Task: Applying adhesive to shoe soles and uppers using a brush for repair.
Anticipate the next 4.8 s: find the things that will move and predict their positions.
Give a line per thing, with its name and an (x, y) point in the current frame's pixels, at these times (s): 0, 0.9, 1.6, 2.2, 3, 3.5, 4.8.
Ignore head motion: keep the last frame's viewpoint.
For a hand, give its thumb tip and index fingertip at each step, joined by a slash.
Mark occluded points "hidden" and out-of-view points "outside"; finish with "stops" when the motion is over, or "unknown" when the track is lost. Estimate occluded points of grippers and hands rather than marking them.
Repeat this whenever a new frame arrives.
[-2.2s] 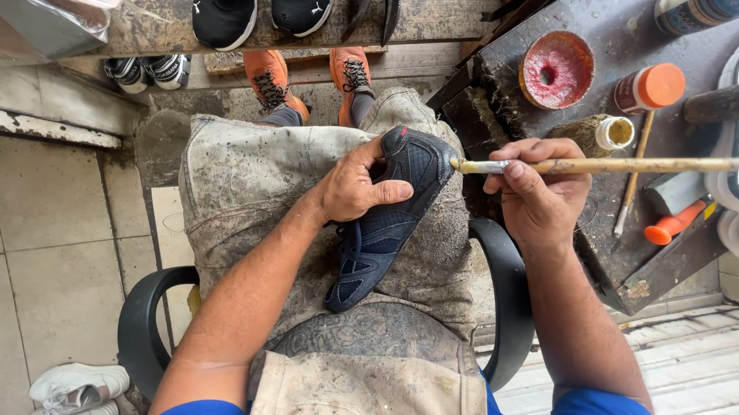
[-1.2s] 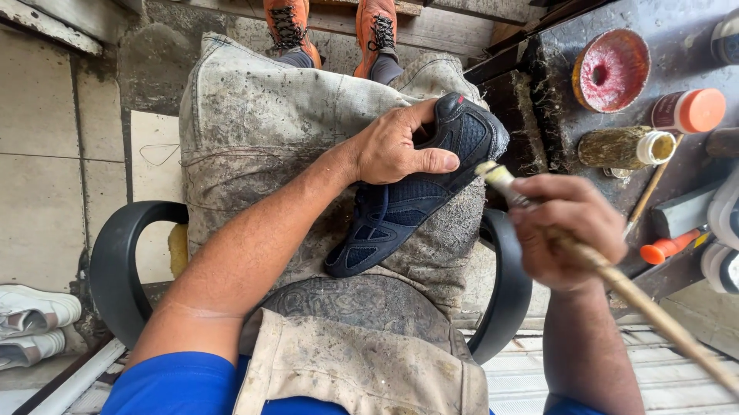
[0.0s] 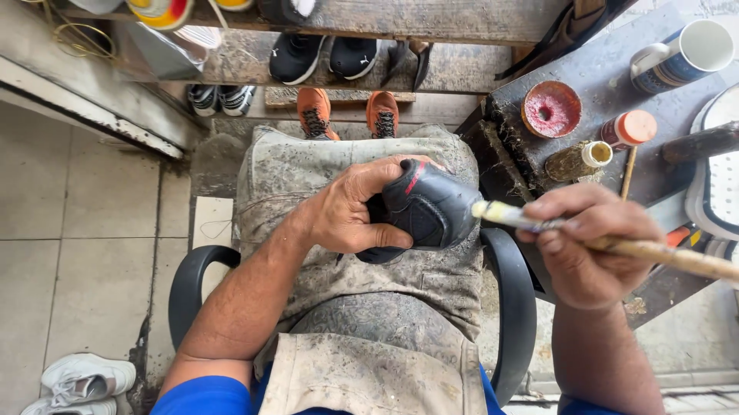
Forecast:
navy blue sneaker: (420, 212) (401, 236) (392, 231) (396, 229) (376, 242) (376, 237) (389, 238)
long wooden glue brush: (612, 244) (607, 280) (580, 300) (598, 225) (560, 250) (593, 236) outside
left hand: (407, 244)/(427, 183) (394, 264)/(392, 218) (393, 247)/(390, 205) (402, 244)/(389, 208) (414, 194)/(407, 172) (408, 192)/(414, 161) (379, 228)/(388, 204)
right hand: (547, 237)/(569, 234) (521, 279)/(523, 277) (481, 275)/(497, 280) (523, 223)/(548, 211) (475, 226)/(503, 230) (516, 203)/(539, 211) (603, 147)/(612, 143)

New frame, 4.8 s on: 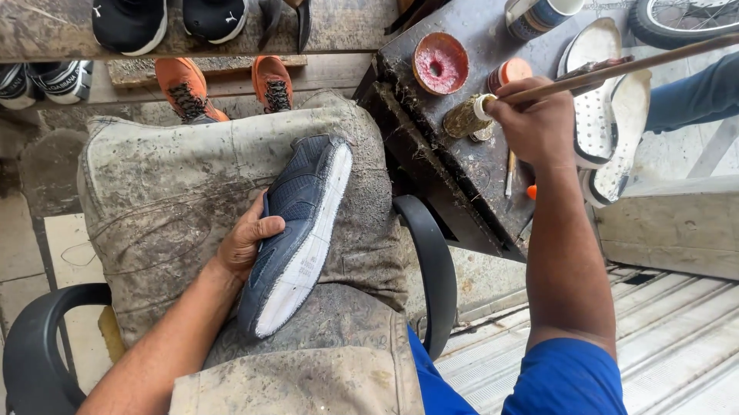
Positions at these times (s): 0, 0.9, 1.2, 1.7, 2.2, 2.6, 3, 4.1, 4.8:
navy blue sneaker: (297, 231) (310, 204) (317, 210) (314, 211) (312, 205) (307, 200) (305, 187) (310, 214) (306, 224)
long wooden glue brush: (618, 70) (512, 169) (471, 207) (475, 208) (453, 222) (433, 253) (427, 305) (455, 228) (474, 195)
left hand: (282, 224)/(290, 192) (300, 211)/(292, 175) (300, 227)/(295, 175) (301, 240)/(287, 174) (303, 235)/(283, 170) (300, 228)/(276, 166) (302, 216)/(271, 160) (307, 240)/(278, 177) (289, 239)/(285, 186)

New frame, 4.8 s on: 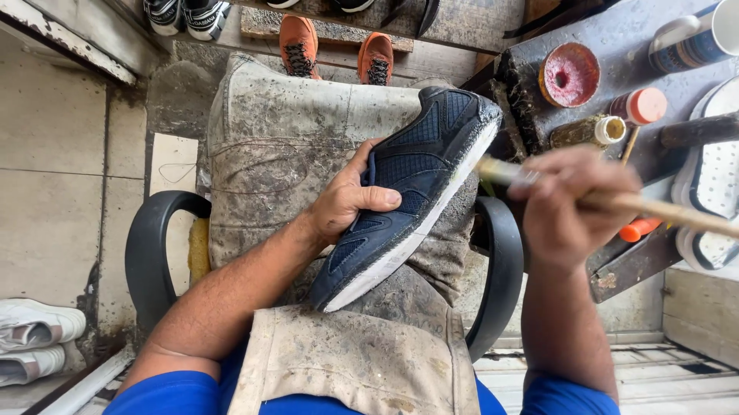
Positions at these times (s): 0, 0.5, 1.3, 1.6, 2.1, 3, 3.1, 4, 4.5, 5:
navy blue sneaker: (411, 190) (401, 189) (408, 184) (410, 185) (406, 186) (402, 192) (402, 193) (404, 192) (410, 180) (406, 166)
long wooden glue brush: (618, 202) (613, 194) (617, 173) (619, 167) (611, 192) (590, 239) (594, 224) (595, 197) (544, 211) (495, 284)
left hand: (395, 199)/(399, 150) (384, 202)/(395, 148) (402, 208)/(391, 143) (401, 209)/(388, 146) (399, 208)/(387, 149) (397, 213)/(388, 149) (397, 212)/(388, 151) (397, 212)/(386, 150) (397, 203)/(384, 145) (394, 186)/(378, 139)
right hand: (534, 185)/(549, 191) (525, 176)/(541, 183) (537, 160)/(562, 156) (540, 155)/(564, 154) (540, 163)/(565, 165) (498, 206)/(507, 214) (504, 195)/(515, 203) (521, 168)/(540, 176) (484, 216)/(502, 211) (422, 280)/(436, 278)

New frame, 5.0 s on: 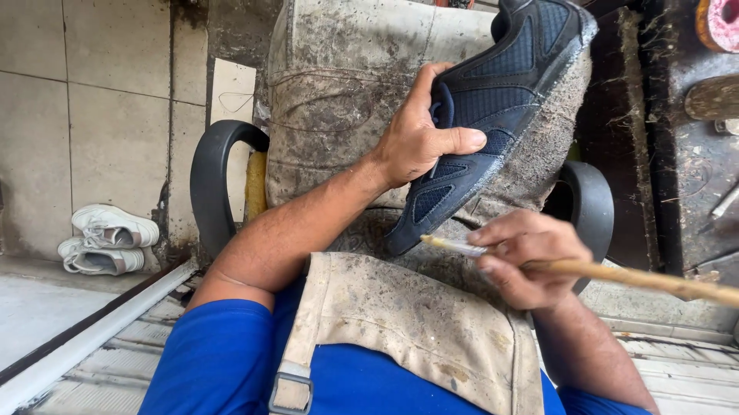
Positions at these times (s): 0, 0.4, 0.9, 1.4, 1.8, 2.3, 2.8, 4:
navy blue sneaker: (494, 115) (490, 137) (445, 150) (439, 136) (436, 115) (483, 70) (484, 72) (490, 69)
long wooden glue brush: (589, 270) (722, 164) outside outside outside (727, 212) (667, 199) (676, 179)
left hand: (477, 138)/(464, 78) (465, 137)/(470, 89) (435, 142)/(441, 126) (415, 167)/(426, 145) (416, 131)/(433, 151) (473, 105)/(478, 77) (481, 101)/(472, 76) (473, 102)/(471, 80)
right hand: (495, 250)/(512, 251) (630, 148)/(649, 160) outside outside outside outside/(720, 200) (573, 178)/(597, 168) (592, 154)/(622, 148)

